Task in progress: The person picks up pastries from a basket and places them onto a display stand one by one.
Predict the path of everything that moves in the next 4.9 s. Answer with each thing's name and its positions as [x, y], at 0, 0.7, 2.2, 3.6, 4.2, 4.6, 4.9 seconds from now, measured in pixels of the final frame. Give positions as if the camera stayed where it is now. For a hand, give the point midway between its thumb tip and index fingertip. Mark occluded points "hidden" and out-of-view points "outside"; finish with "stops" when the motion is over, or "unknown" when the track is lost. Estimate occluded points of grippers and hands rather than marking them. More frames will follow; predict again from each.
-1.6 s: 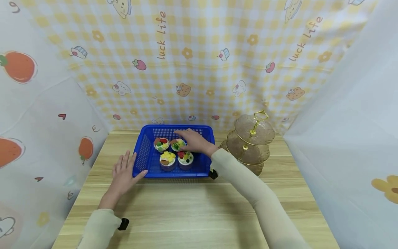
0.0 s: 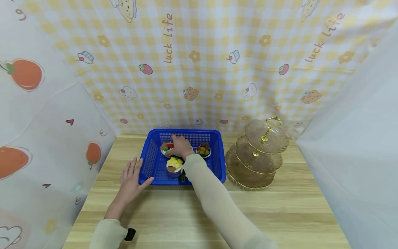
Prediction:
cupcake with strawberry and green fruit: [167, 149] [167, 149] [171, 139] [214, 152] [249, 143] [259, 138] [262, 136]
right hand: [165, 145] [164, 148] [167, 136] [210, 149] [250, 140] [260, 137] [262, 135]

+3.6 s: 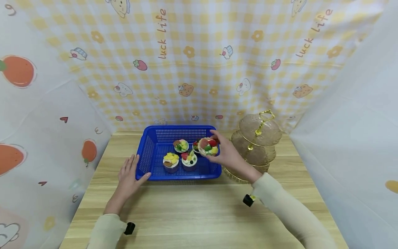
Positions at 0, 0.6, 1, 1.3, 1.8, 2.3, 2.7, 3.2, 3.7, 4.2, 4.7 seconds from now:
cupcake with strawberry and green fruit: [209, 147] [243, 137] [252, 132] stops
right hand: [206, 144] [243, 134] [254, 130] [256, 129] [254, 129] [253, 130] [254, 131] [255, 137] [229, 147] [205, 145] [190, 140]

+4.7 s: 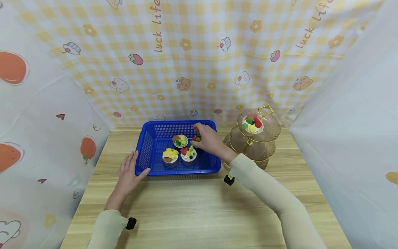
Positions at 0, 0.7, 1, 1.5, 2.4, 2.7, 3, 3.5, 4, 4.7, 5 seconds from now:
cupcake with yellow fruit and green sprig: [180, 141] [180, 141] [180, 141] [180, 141] [180, 142] [180, 142] [179, 142] [180, 142] [179, 141] [180, 133] [180, 132]
right hand: [188, 136] [178, 130] [177, 132] [177, 137] [175, 139] [175, 140] [176, 138] [176, 138] [175, 136] [177, 133] [177, 131]

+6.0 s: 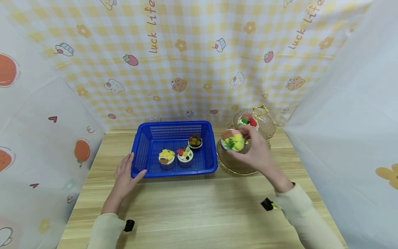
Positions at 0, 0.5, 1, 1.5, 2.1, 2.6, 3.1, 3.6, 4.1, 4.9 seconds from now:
cupcake with yellow fruit and green sprig: [233, 141] [275, 128] [273, 125] [274, 123] [269, 122] stops
right hand: [231, 141] [276, 128] [275, 122] [274, 120] [270, 121] [271, 121] [262, 135] [195, 140] [191, 140] [187, 140]

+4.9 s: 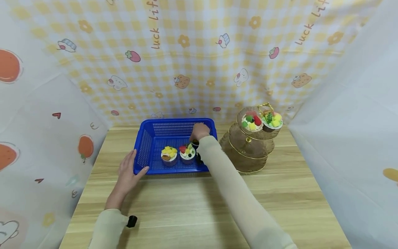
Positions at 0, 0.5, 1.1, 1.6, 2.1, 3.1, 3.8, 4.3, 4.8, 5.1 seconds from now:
dark chocolate fruit cupcake: [197, 142] [196, 142] [196, 142] [196, 140] [191, 129] [232, 152] [248, 144] [244, 139] [242, 137] [241, 138]
right hand: [190, 138] [191, 139] [192, 134] [191, 131] [186, 126] [230, 150] [247, 143] [242, 139] stops

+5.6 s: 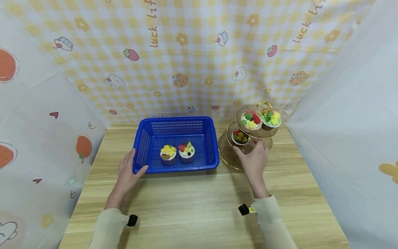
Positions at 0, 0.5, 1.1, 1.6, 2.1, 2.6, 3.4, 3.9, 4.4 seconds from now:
cupcake with mango cubes: [168, 154] [168, 154] [168, 154] [168, 154] [168, 154] [167, 154] [166, 153] [165, 138] [173, 133]
right hand: [241, 144] [212, 146] [172, 143] [163, 147] [165, 150] [161, 151] [159, 152] [158, 137] [171, 130]

